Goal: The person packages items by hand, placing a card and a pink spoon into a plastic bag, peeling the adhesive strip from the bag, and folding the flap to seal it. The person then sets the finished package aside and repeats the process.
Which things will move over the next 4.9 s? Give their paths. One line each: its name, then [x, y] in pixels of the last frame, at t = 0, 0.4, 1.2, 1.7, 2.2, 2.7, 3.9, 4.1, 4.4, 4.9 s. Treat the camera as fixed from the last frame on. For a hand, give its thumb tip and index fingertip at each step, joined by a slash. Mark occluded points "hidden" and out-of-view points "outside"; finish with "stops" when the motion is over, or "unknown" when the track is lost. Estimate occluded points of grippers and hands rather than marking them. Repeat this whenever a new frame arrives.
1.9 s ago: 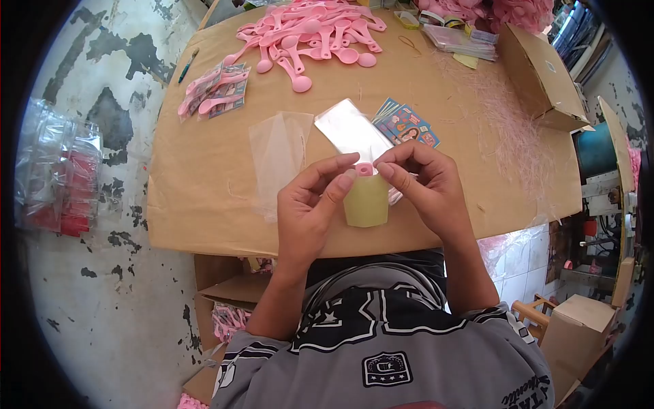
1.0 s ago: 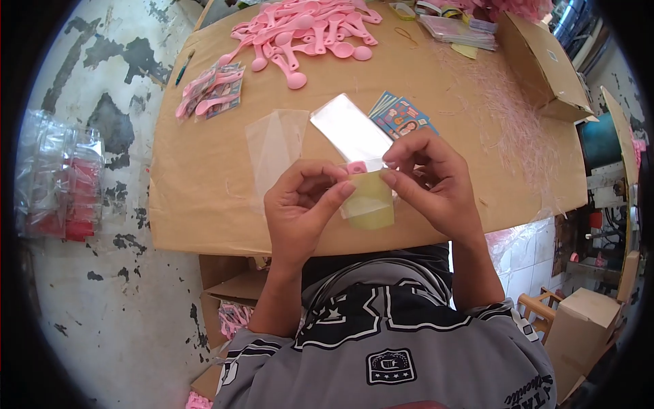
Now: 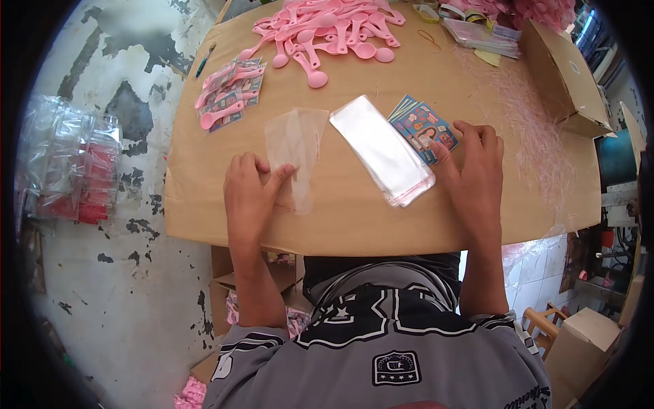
clear plastic bag: [288, 161] [264, 166] [283, 167] [319, 147] [303, 149] [320, 159] [339, 197] [334, 191] [305, 188] [265, 206]
blue picture card: [428, 133] [429, 134] [360, 186] [361, 177] [395, 181] [368, 181] [329, 195] [315, 185] [296, 181] [259, 196]
left hand: [281, 164]/[261, 174] [263, 165]/[255, 160] [292, 169]/[267, 136] [338, 177]/[327, 140] [319, 154]/[305, 126] [337, 162]/[325, 133] [316, 167]/[293, 120] [320, 166]/[317, 120] [292, 151]/[305, 131] [242, 167]/[256, 154]
right hand: [444, 147]/[460, 130] [445, 143]/[455, 145] [390, 183]/[380, 183] [379, 172]/[376, 180] [421, 177]/[415, 173] [391, 185]/[387, 180] [371, 200]/[375, 196] [365, 198]/[375, 188] [365, 209]/[357, 200] [315, 62]/[325, 56]

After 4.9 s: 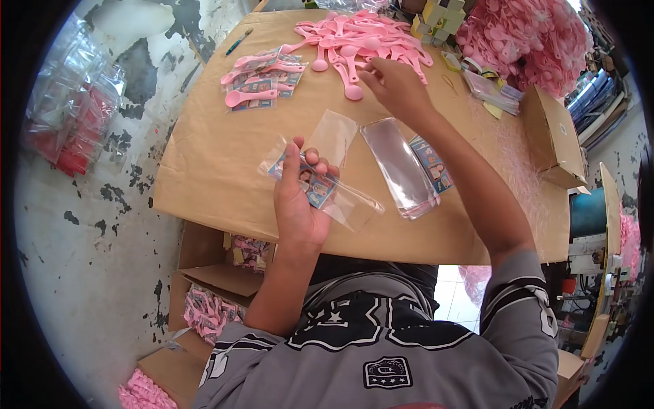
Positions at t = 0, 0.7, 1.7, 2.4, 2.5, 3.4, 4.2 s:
clear plastic bag: [319, 186] [308, 177] [340, 154] [345, 146] [345, 146] [338, 147] [391, 168]
blue picture card: [305, 178] [293, 168] [332, 151] [335, 143] [335, 142] [327, 142] [380, 167]
pink plastic spoon: hidden [406, 77] [412, 181] [429, 211] [425, 231] [420, 180] [381, 158]
left hand: [288, 147]/[301, 140] [277, 141]/[289, 135] [317, 133]/[322, 116] [316, 125]/[320, 105] [316, 124]/[320, 101] [298, 121]/[318, 108] [371, 136]/[387, 131]
right hand: [363, 77]/[371, 74] [407, 78]/[410, 71] [444, 195]/[443, 190] [457, 200]/[456, 190] [447, 203]/[441, 192] [460, 188]/[453, 182] [427, 205]/[443, 178]

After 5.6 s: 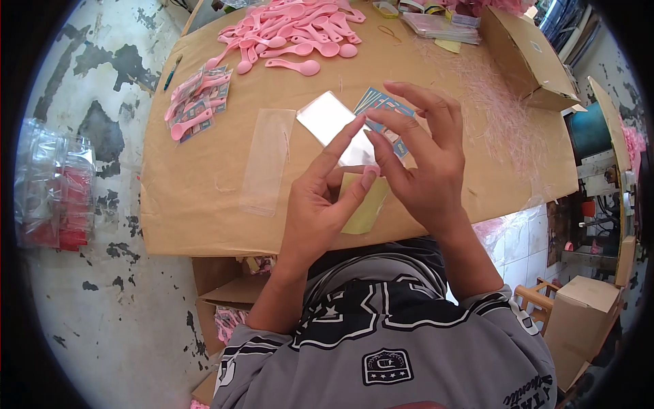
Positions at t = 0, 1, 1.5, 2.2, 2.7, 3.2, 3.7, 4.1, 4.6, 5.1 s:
clear plastic bag: [363, 189] [354, 187] [361, 189] [362, 187] [193, 128] stops
blue picture card: [364, 202] [354, 192] [361, 194] [362, 191] [195, 130] stops
pink plastic spoon: [370, 171] [352, 162] [357, 164] [359, 167] [192, 126] stops
clear plastic bag: [268, 161] [268, 161] [268, 161] [268, 161] [268, 161] [256, 169] [258, 171] [222, 164] [293, 156] [316, 153]
blue picture card: [392, 121] [392, 121] [392, 121] [392, 121] [392, 121] [398, 124] [435, 90] [402, 122] [353, 160] [359, 161]
left hand: [372, 179]/[353, 126] [352, 168]/[354, 146] [345, 170]/[349, 150] [352, 190]/[347, 158] [208, 130]/[192, 101] [254, 163]/[241, 171] [250, 169]/[245, 158] [228, 165]/[232, 146] [304, 158]/[302, 135] [323, 154]/[324, 133]
right hand: [383, 134]/[381, 113] [426, 143]/[419, 137] [388, 159]/[380, 155] [381, 172]/[378, 141] [432, 119]/[437, 104] [409, 132]/[424, 124] [443, 109]/[453, 113] [410, 134]/[406, 133] [374, 174]/[367, 169] [387, 168]/[386, 161]

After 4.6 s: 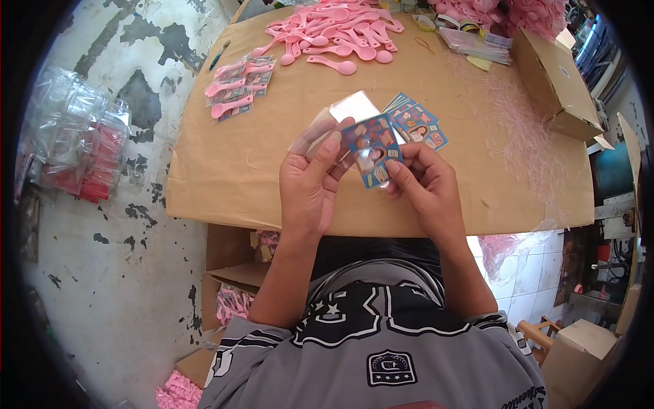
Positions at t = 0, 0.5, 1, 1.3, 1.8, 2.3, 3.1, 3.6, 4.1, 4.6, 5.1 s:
clear plastic bag: [319, 136] [340, 138] [359, 146] [345, 161] [292, 160] [274, 185] [260, 164] [294, 177] [297, 171] [311, 167] [372, 196]
blue picture card: [373, 150] [378, 151] [356, 147] [332, 152] [294, 160] [271, 183] [257, 163] [284, 168] [299, 167] [303, 163] [358, 184]
pink plastic spoon: [332, 63] [332, 63] [332, 63] [332, 63] [332, 63] [317, 60] [362, 167] [323, 185] [304, 172] [296, 155] [354, 169]
left hand: [329, 139]/[330, 121] [346, 138]/[350, 122] [350, 133]/[338, 95] [317, 127]/[317, 96] [263, 129]/[277, 121] [238, 157]/[254, 147] [209, 160]/[224, 138] [239, 157]/[256, 132] [257, 148]/[277, 127] [272, 137]/[294, 120] [308, 142]/[333, 123]
right hand: [390, 164]/[385, 160] [402, 161]/[403, 156] [380, 156]/[382, 153] [356, 163]/[372, 171] [355, 167]/[347, 161] [312, 61]/[317, 56] [388, 156]/[390, 154] [358, 184]/[353, 182] [341, 192]/[341, 177] [365, 194]/[351, 180] [361, 187]/[355, 164]

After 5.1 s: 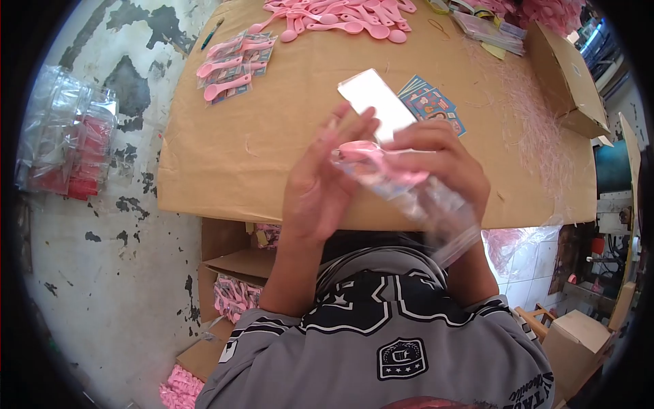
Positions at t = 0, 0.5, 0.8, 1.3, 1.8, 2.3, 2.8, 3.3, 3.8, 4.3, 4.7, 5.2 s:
clear plastic bag: [404, 194] [371, 158] [375, 173] [392, 184] [371, 170] [388, 178] [387, 178] [229, 85] stops
blue picture card: [386, 179] [368, 175] [375, 190] [389, 195] [371, 173] [387, 178] [387, 179] [231, 88] stops
pink plastic spoon: [380, 162] [367, 210] [367, 223] [372, 213] [378, 203] [390, 209] [303, 137] [228, 82] stops
clear plastic bag: hidden hidden hidden hidden hidden hidden hidden [390, 119] [393, 121] [376, 127] [364, 150] [348, 123]
blue picture card: [437, 110] [437, 110] [437, 110] [437, 110] [437, 110] [437, 110] [437, 110] [437, 110] [447, 115] [469, 99] [454, 107] [458, 115]
left hand: [325, 127]/[350, 106] [377, 153]/[373, 116] [386, 173]/[372, 115] [399, 181]/[393, 127] [372, 155]/[374, 129] [363, 157]/[367, 143] [369, 172]/[364, 141] [246, 90]/[240, 65] [388, 149]/[387, 134] [378, 150]/[380, 142] [367, 150]/[353, 123] [347, 134]/[323, 84]
right hand: [391, 183]/[389, 157] [421, 135]/[447, 96] [401, 129]/[402, 107] [463, 114]/[473, 103] [402, 150]/[396, 138] [423, 150]/[414, 148] [411, 163]/[410, 142] [468, 117]/[475, 102] [449, 125]/[465, 122] [480, 109]/[482, 100] [466, 108]/[472, 89] [468, 118]/[473, 101]

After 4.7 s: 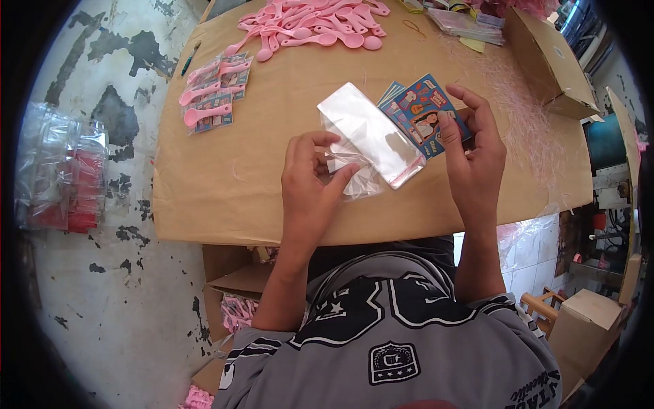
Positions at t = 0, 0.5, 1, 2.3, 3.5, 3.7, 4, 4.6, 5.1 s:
clear plastic bag: [347, 167] [328, 143] [300, 142] [354, 150] [336, 156] [330, 149] [373, 162] [376, 201] [331, 192]
blue picture card: [432, 115] [448, 121] [384, 150] [391, 138] [363, 161] [362, 154] [369, 153] [385, 220] [324, 198]
clear plastic bag: hidden [352, 139] [371, 194] [371, 194] [371, 194] [371, 194] [371, 194] hidden hidden
left hand: [350, 166]/[334, 140] [328, 154]/[298, 106] [307, 149]/[271, 113] [336, 153]/[350, 133] [335, 149]/[339, 127] [345, 145]/[349, 125] [375, 153]/[370, 125] [342, 167]/[325, 109] [297, 149]/[311, 131]
right hand: [445, 114]/[450, 93] [448, 123]/[452, 105] [393, 149]/[390, 120] [384, 165]/[393, 162] [395, 168]/[391, 150] [401, 161]/[406, 149] [402, 154]/[402, 146] [387, 201]/[397, 198] [387, 219]/[382, 207]

